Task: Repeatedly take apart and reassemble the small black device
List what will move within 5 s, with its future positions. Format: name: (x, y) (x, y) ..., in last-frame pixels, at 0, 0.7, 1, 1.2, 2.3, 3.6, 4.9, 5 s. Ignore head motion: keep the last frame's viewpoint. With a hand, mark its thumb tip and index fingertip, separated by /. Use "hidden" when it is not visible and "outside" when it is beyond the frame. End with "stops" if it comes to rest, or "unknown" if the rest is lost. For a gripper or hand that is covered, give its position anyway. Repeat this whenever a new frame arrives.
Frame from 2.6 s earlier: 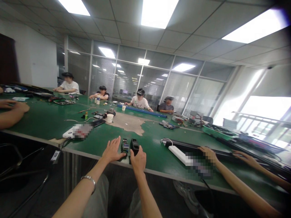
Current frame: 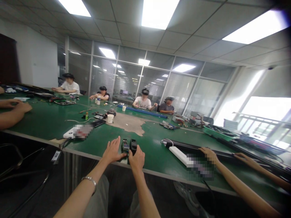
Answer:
black device top cover: (133, 147) (133, 140) (127, 142) (126, 142) (133, 140) (132, 141) (125, 144) (125, 144)
right hand: (132, 151)/(138, 145) (133, 141)/(137, 139) (126, 143)/(131, 140) (125, 145)/(129, 142) (132, 142)/(138, 139) (132, 144)/(137, 140) (123, 149)/(128, 146) (123, 148)/(127, 147)

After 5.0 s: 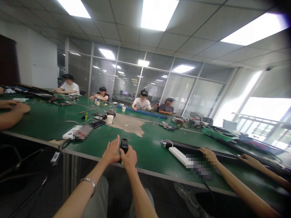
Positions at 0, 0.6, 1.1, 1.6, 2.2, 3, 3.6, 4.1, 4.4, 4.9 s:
black device top cover: (125, 145) (136, 144) (134, 148) (132, 141) (125, 143) (126, 143) (134, 147) (134, 146) (129, 142) (124, 145)
right hand: (123, 149)/(127, 148) (135, 147)/(140, 144) (132, 152)/(141, 147) (132, 144)/(136, 141) (124, 144)/(129, 141) (125, 146)/(130, 142) (133, 149)/(139, 146) (133, 148)/(138, 144) (128, 144)/(133, 140) (123, 148)/(127, 144)

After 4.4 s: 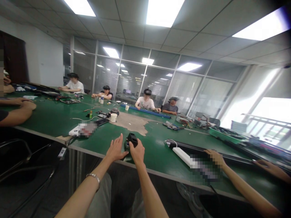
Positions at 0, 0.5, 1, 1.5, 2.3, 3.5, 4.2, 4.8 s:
black device top cover: (133, 140) (128, 143) (128, 143) (138, 144) (131, 139) (126, 143) (139, 146) (131, 140)
right hand: (132, 142)/(137, 138) (127, 146)/(131, 143) (127, 146)/(133, 141) (137, 146)/(143, 142) (130, 142)/(136, 138) (125, 145)/(129, 141) (136, 149)/(144, 144) (130, 142)/(135, 138)

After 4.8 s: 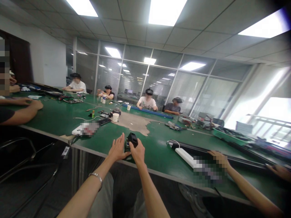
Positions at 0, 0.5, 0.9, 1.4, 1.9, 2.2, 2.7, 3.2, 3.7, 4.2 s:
black device top cover: (133, 140) (128, 143) (129, 142) (139, 144) (138, 145) (132, 140) (128, 144) (129, 144) (141, 143) (140, 145)
right hand: (132, 142)/(137, 138) (127, 146)/(130, 144) (128, 145)/(133, 140) (138, 147)/(144, 143) (137, 148)/(143, 143) (132, 142)/(137, 138) (127, 148)/(131, 144) (127, 147)/(132, 142) (140, 145)/(146, 142) (139, 150)/(145, 145)

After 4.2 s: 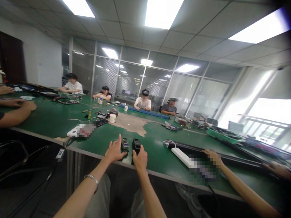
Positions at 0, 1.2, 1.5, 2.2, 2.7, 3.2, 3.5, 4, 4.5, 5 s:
black device top cover: (136, 146) (125, 144) (126, 145) (136, 147) (136, 144) (131, 140) (128, 140) (129, 140) (129, 140) (127, 143)
left hand: (126, 153)/(120, 135) (121, 151)/(120, 135) (122, 150)/(120, 135) (127, 152)/(122, 138) (126, 152)/(123, 144) (126, 153)/(124, 147) (125, 153)/(124, 146) (126, 153)/(124, 147) (126, 153)/(124, 147) (125, 151)/(121, 137)
right hand: (136, 151)/(142, 145) (124, 149)/(129, 142) (124, 148)/(129, 144) (134, 151)/(141, 146) (136, 147)/(141, 144) (131, 142)/(136, 139) (127, 142)/(133, 138) (129, 141)/(134, 138) (128, 142)/(133, 139) (126, 147)/(132, 141)

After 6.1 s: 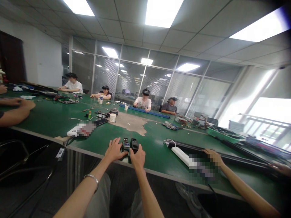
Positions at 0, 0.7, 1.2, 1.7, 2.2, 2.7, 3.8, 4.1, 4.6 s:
black device top cover: (135, 146) (130, 140) (125, 143) (126, 142) (136, 139) (138, 147) (126, 144) (126, 144) (138, 141)
left hand: (127, 152)/(124, 145) (126, 152)/(124, 145) (122, 150)/(120, 135) (124, 151)/(121, 136) (128, 155)/(124, 142) (128, 154)/(125, 145) (121, 151)/(122, 137) (123, 150)/(121, 136) (128, 153)/(121, 136)
right hand: (132, 149)/(140, 144) (128, 142)/(132, 139) (123, 148)/(127, 144) (125, 144)/(131, 140) (138, 140)/(141, 138) (137, 152)/(143, 145) (123, 149)/(130, 142) (124, 147)/(130, 142) (136, 143)/(142, 140)

